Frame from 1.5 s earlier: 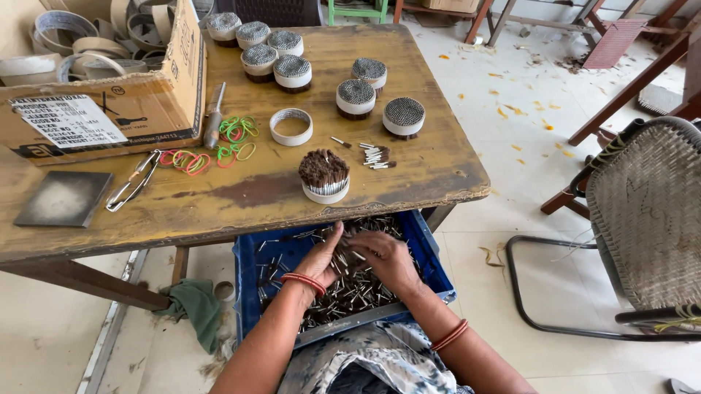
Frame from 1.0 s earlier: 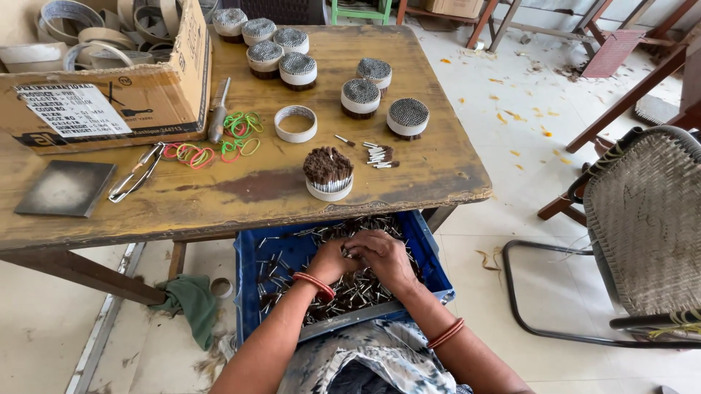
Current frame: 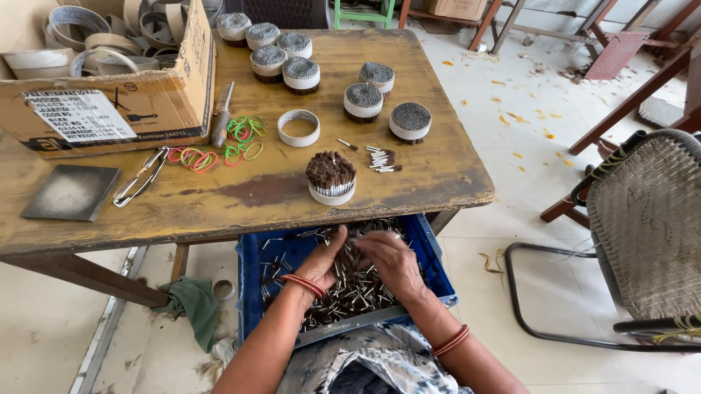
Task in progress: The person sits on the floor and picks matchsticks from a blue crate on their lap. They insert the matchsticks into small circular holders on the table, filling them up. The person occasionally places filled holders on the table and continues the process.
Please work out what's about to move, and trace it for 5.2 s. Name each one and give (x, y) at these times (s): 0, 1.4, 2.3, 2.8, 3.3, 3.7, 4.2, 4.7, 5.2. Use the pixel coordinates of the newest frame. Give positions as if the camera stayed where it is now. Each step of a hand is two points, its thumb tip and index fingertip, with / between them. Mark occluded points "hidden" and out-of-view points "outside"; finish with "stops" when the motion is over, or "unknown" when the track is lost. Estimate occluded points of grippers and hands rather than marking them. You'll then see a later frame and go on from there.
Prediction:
bunch of small metal-stemmed brown brushes: (346, 256) (370, 250) (366, 271) (370, 270) (357, 254) (341, 256) (351, 260) (352, 257) (356, 261)
blue plastic crate: (343, 277) (343, 277) (346, 277) (358, 283) (345, 272) stops
left hand: (341, 231)/(356, 240) (383, 266)/(385, 256) (382, 265)/(383, 264) (385, 268)/(383, 260) (370, 263)/(363, 245) (356, 268)/(351, 249) (362, 255)/(363, 253) (368, 273)/(368, 259) (370, 259)/(370, 257)
right hand: (372, 248)/(365, 238) (383, 259)/(379, 250) (400, 339)/(401, 337) (410, 349)/(407, 344) (371, 261)/(372, 244) (344, 259)/(340, 250) (364, 256)/(357, 251) (350, 289)/(342, 245) (377, 247)/(371, 239)

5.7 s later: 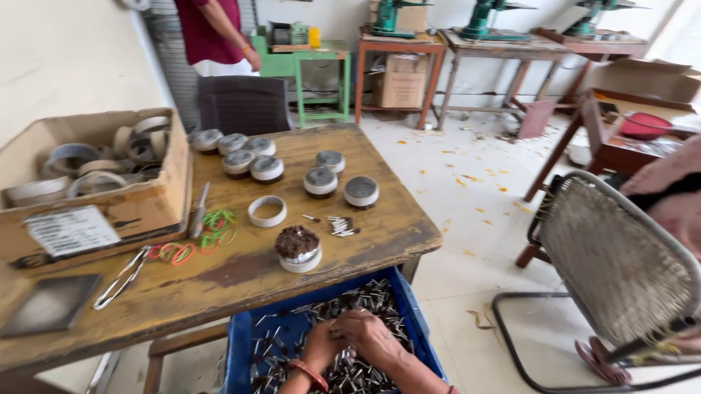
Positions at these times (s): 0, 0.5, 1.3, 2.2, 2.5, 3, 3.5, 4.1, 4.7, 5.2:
bunch of small metal-stemmed brown brushes: (338, 333) (337, 329) (337, 332) (335, 327) (327, 324) (320, 324) (334, 321) (330, 328) stops
left hand: (350, 338)/(351, 331) (350, 326)/(347, 323) (347, 334)/(341, 326) (346, 325)/(345, 322) (328, 307)/(330, 307) (317, 298)/(322, 300) (350, 332)/(344, 315) (330, 310)/(334, 310) (346, 326)/(348, 318) (333, 305)/(335, 306)
right hand: (345, 333)/(338, 321) (555, 258)/(575, 249) (347, 318)/(337, 310) (352, 318)/(344, 308) (340, 323)/(333, 311) (340, 337)/(327, 325) (338, 323)/(332, 309) (326, 347)/(324, 316) (347, 328)/(334, 317) (355, 322)/(338, 315)

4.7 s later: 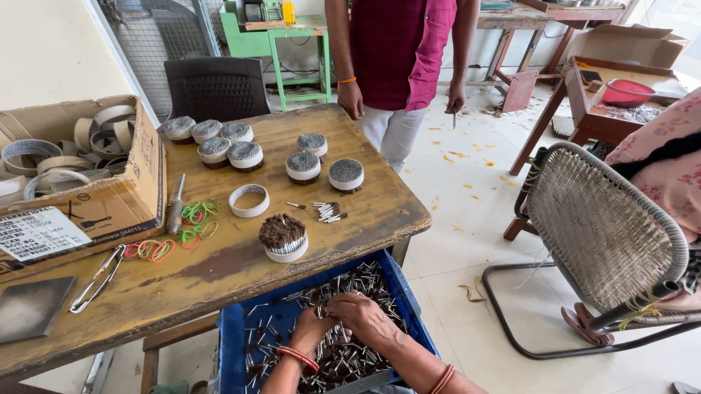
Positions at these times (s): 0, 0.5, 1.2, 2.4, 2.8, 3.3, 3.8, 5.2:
left hand: (341, 316)/(343, 308) (327, 296)/(329, 296) (344, 322)/(345, 310) (331, 296)/(340, 298) (342, 321)/(342, 306) (339, 301)/(340, 299) (348, 319)/(348, 302) (325, 288)/(330, 289)
right hand: (342, 318)/(329, 308) (350, 312)/(333, 306) (327, 341)/(321, 302) (338, 316)/(334, 304) (330, 342)/(320, 302) (357, 291)/(349, 275) (328, 346)/(320, 296) (345, 306)/(328, 297)

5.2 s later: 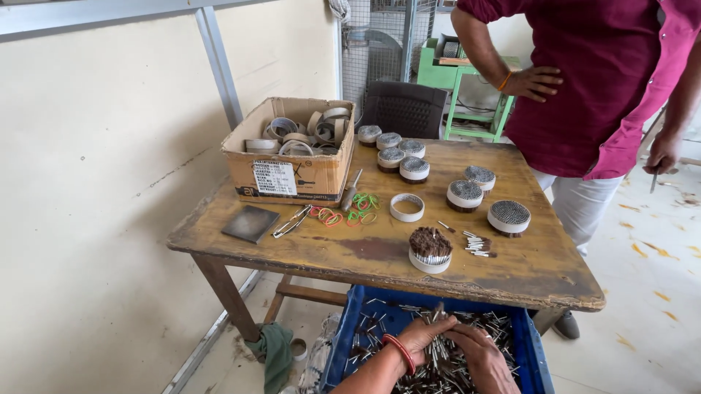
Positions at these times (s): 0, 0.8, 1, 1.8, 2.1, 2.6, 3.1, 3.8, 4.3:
left hand: (451, 319)/(454, 323) (457, 357)/(464, 343) (454, 344)/(457, 329) (453, 338)/(457, 333) (451, 347)/(451, 339) (462, 353)/(457, 337) (461, 347)/(456, 331) (468, 366)/(472, 350) (462, 347)/(462, 338)
right hand: (466, 347)/(452, 328) (441, 368)/(446, 315) (441, 366)/(443, 314) (440, 355)/(449, 313) (450, 346)/(445, 330) (462, 342)/(461, 331) (466, 342)/(464, 329) (449, 364)/(445, 317) (461, 344)/(458, 331)

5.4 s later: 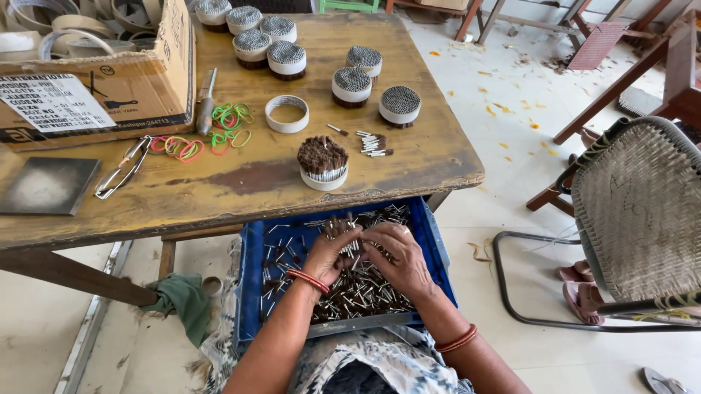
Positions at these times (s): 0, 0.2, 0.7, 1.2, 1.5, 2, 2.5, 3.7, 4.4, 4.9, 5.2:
bunch of small metal-stemmed brown brushes: (346, 236) (354, 243) (349, 236) (355, 239) (349, 235) (349, 237) (350, 237) (350, 247) (351, 239) (363, 239) (369, 249)
left hand: (355, 230)/(351, 226) (372, 252)/(376, 234) (364, 247)/(362, 241) (363, 251)/(365, 238) (357, 244)/(356, 237) (364, 241)/(363, 234) (368, 254)/(361, 237) (372, 268)/(376, 248) (351, 228)/(356, 225) (379, 252)/(374, 234) (377, 258)/(372, 207)
right hand: (364, 250)/(362, 236) (351, 277)/(357, 219) (370, 249)/(366, 237) (362, 249)/(360, 229) (358, 263)/(354, 248) (366, 250)/(368, 234) (372, 247)/(371, 237) (352, 279)/(344, 235) (364, 265)/(350, 258) (381, 234)/(373, 226) (369, 244)/(368, 238)

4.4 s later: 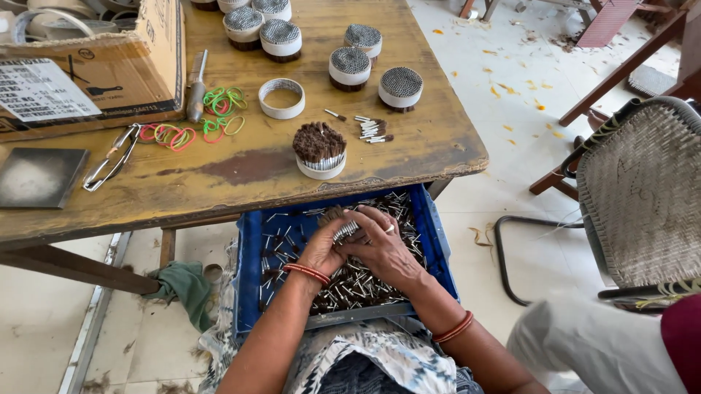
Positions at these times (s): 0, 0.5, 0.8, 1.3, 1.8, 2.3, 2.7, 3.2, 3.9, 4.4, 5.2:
bunch of small metal-stemmed brown brushes: (345, 230) (357, 230) (363, 239) (364, 241) (362, 242) (363, 243) (345, 233) (339, 246) (337, 224) (340, 233) (339, 237)
left hand: (345, 218)/(350, 214) (373, 242)/(369, 224) (372, 248)/(365, 196) (371, 252)/(366, 195) (373, 250)/(366, 196) (370, 256)/(369, 203) (342, 229)/(345, 227) (348, 244)/(352, 233) (350, 232)/(350, 223) stops
right hand: (358, 256)/(344, 249) (375, 224)/(367, 216) (363, 235)/(362, 229) (365, 232)/(363, 226) (367, 232)/(365, 228) (365, 231)/(362, 230) (371, 236)/(368, 224) (341, 272)/(333, 235) (354, 246)/(352, 235) (360, 240)/(357, 228) (338, 265)/(343, 228)

